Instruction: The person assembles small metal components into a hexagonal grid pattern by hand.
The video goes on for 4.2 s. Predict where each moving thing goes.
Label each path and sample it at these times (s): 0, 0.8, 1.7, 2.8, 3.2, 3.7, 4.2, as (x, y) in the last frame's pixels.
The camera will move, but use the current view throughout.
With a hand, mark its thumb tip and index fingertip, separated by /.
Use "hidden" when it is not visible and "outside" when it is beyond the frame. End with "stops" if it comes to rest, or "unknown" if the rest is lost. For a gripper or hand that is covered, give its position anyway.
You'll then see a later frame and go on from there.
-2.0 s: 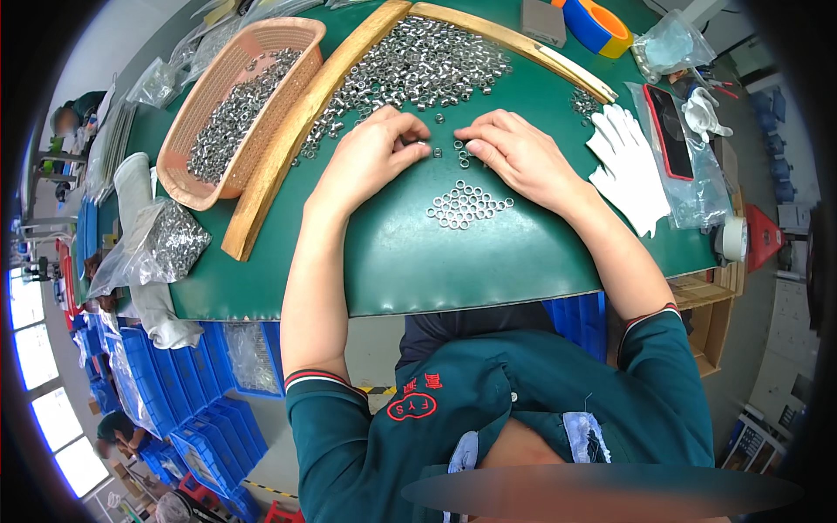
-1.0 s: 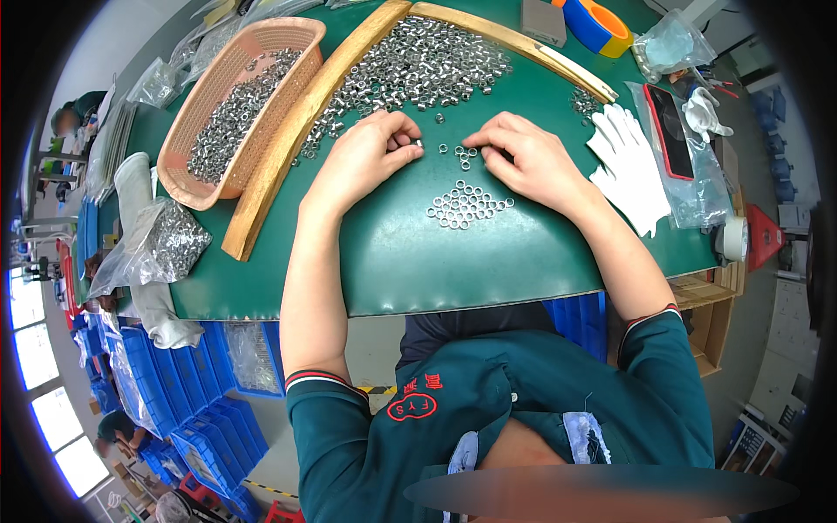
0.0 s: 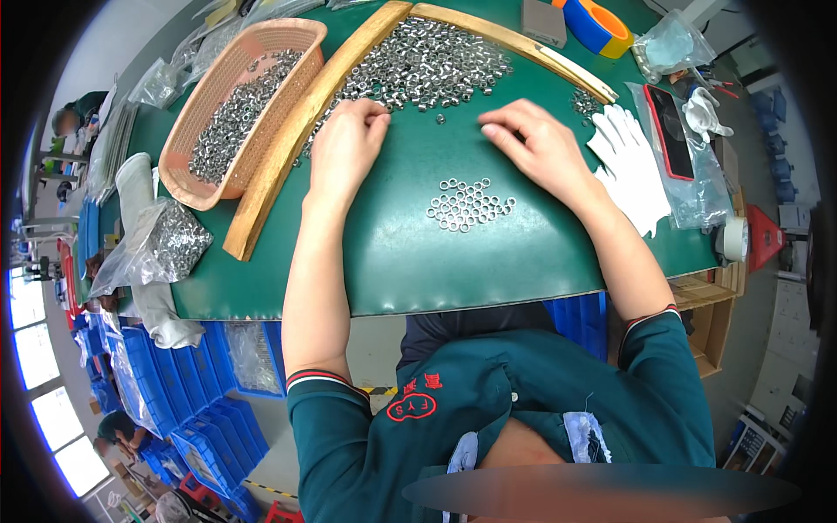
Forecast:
small metal ring: hidden hidden hidden (471, 131) (468, 124) (466, 127) (569, 81)
left hand: (392, 119)/(386, 117) (437, 149)/(432, 127) (448, 153)/(445, 141) (462, 133)/(458, 127) (464, 128)/(454, 118) (467, 132)/(455, 126) (442, 138)/(435, 123)
right hand: (489, 133)/(487, 124) (482, 149)/(482, 123) (494, 136)/(487, 128) (470, 140)/(470, 129) (473, 139)/(477, 133) (471, 145)/(468, 128) (576, 92)/(582, 92)

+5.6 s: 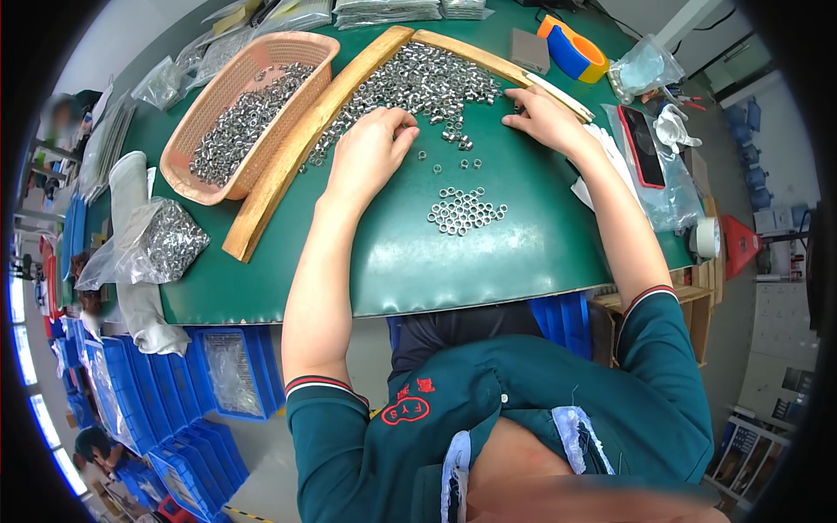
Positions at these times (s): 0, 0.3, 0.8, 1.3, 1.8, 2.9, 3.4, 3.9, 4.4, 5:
left hand: (413, 134)/(408, 129) (417, 142)/(412, 136) (446, 172)/(441, 162) (435, 176)/(432, 170) (406, 155)/(404, 148) (437, 154)/(432, 140) (434, 168)/(439, 152) (450, 162)/(448, 155) (442, 167)/(443, 158) (432, 168)/(432, 153)
right hand: (507, 115)/(509, 100) (484, 134)/(483, 121) (496, 155)/(492, 143) (481, 166)/(468, 158) (463, 173)/(456, 162) (467, 158)/(475, 144) (477, 166)/(471, 151) (476, 164)/(472, 150) (478, 162)/(475, 153) (474, 162)/(470, 146)

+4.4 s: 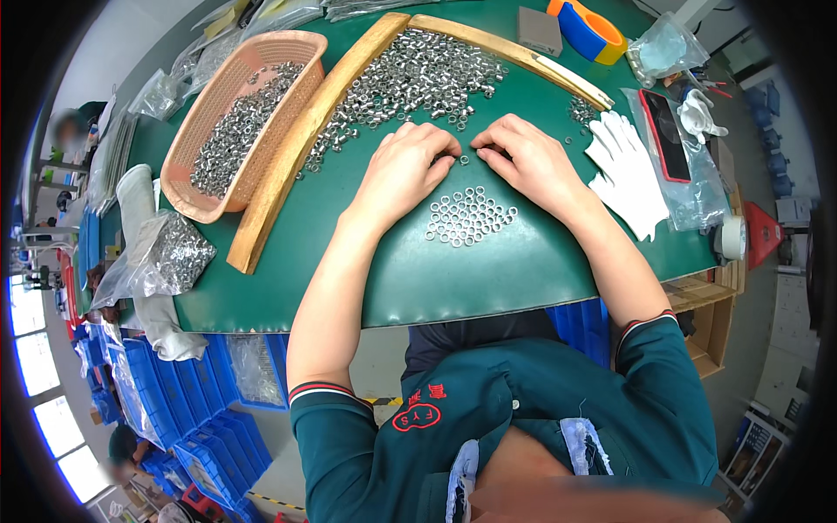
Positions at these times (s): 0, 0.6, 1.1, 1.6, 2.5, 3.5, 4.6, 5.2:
left hand: (447, 163)/(447, 153) (435, 165)/(435, 148) (430, 148)/(427, 140) (420, 147)/(426, 137) (456, 180)/(446, 174) (393, 136)/(391, 132) (436, 169)/(433, 146) (436, 171)/(433, 155)
right hand: (484, 156)/(481, 146) (480, 157)/(476, 139) (468, 161)/(463, 135) (481, 155)/(469, 143) (479, 158)/(472, 151) (486, 151)/(473, 143) (464, 172)/(472, 154) (482, 155)/(462, 140)

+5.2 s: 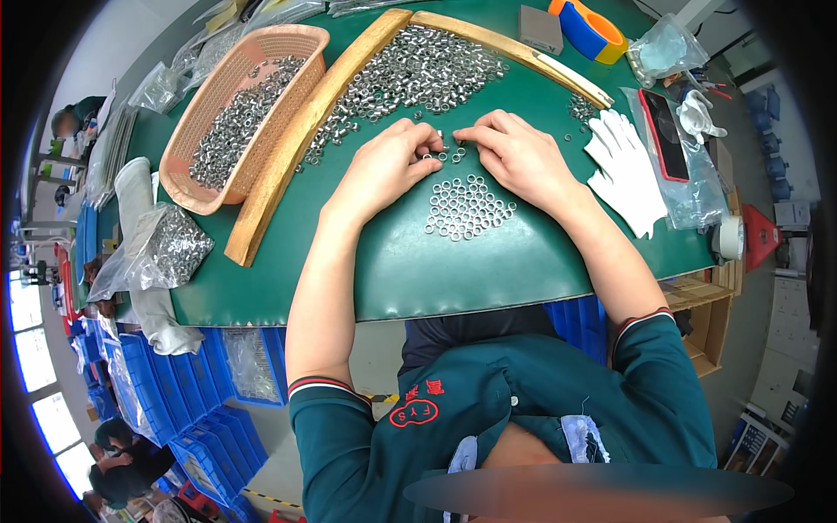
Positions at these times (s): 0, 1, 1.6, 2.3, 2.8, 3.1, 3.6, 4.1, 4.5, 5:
left hand: (435, 165)/(433, 150) (431, 140)/(430, 135) (417, 136)/(424, 131) (418, 132)/(427, 121) (437, 158)/(437, 153) (440, 174)/(438, 173) (443, 132)/(425, 108) (423, 144)/(427, 124) (433, 152)/(427, 140) (428, 148)/(427, 135)
right hand: (481, 151)/(462, 135) (483, 138)/(469, 117) (477, 136)/(474, 127) (481, 148)/(461, 137) (477, 158)/(462, 157) (473, 174)/(461, 170) (466, 133)/(470, 104) (479, 136)/(476, 124) (443, 154)/(448, 141) (440, 149)/(448, 139)

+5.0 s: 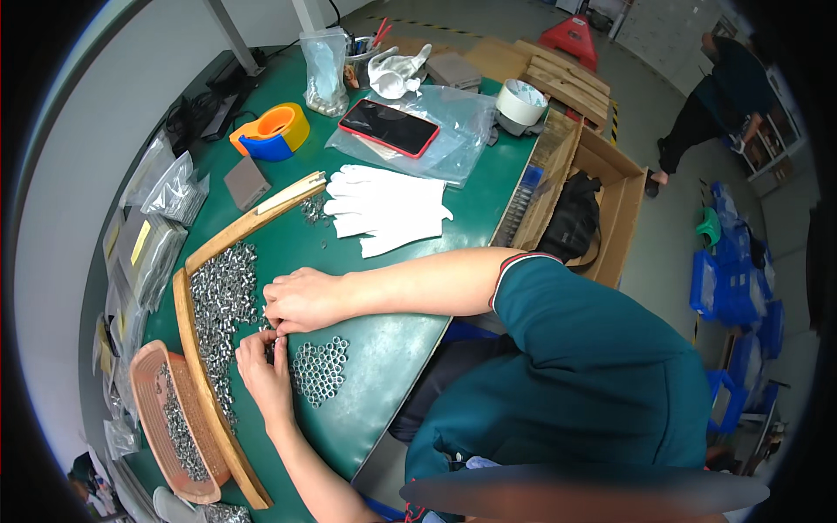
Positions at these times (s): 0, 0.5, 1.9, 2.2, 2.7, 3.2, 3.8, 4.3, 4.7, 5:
right hand: (285, 335)/(282, 322) (279, 335)/(279, 322) (288, 356)/(283, 342) (292, 335)/(285, 324) (300, 320)/(285, 329) (299, 318)/(282, 329) (297, 315)/(284, 323) stops

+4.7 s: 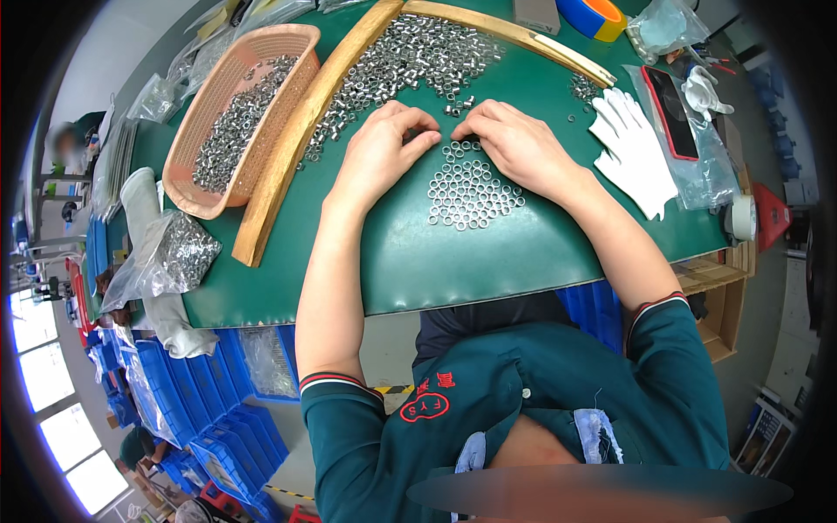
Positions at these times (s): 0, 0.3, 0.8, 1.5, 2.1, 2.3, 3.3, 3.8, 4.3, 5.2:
left hand: (433, 138)/(429, 131) (437, 147)/(434, 133) (413, 135)/(415, 127) (420, 136)/(418, 128) (420, 168)/(437, 162) (424, 142)/(438, 136) (429, 139)/(426, 126) (427, 136)/(427, 126) (448, 147)/(439, 124) (424, 136)/(422, 129)
right hand: (481, 138)/(458, 132) (481, 132)/(462, 126) (483, 129)/(469, 124) (483, 130)/(467, 124) (466, 163)/(465, 161) (479, 118)/(474, 111) (477, 137)/(459, 119) (476, 140)/(458, 124) (486, 133)/(467, 122) (485, 129)/(468, 124)

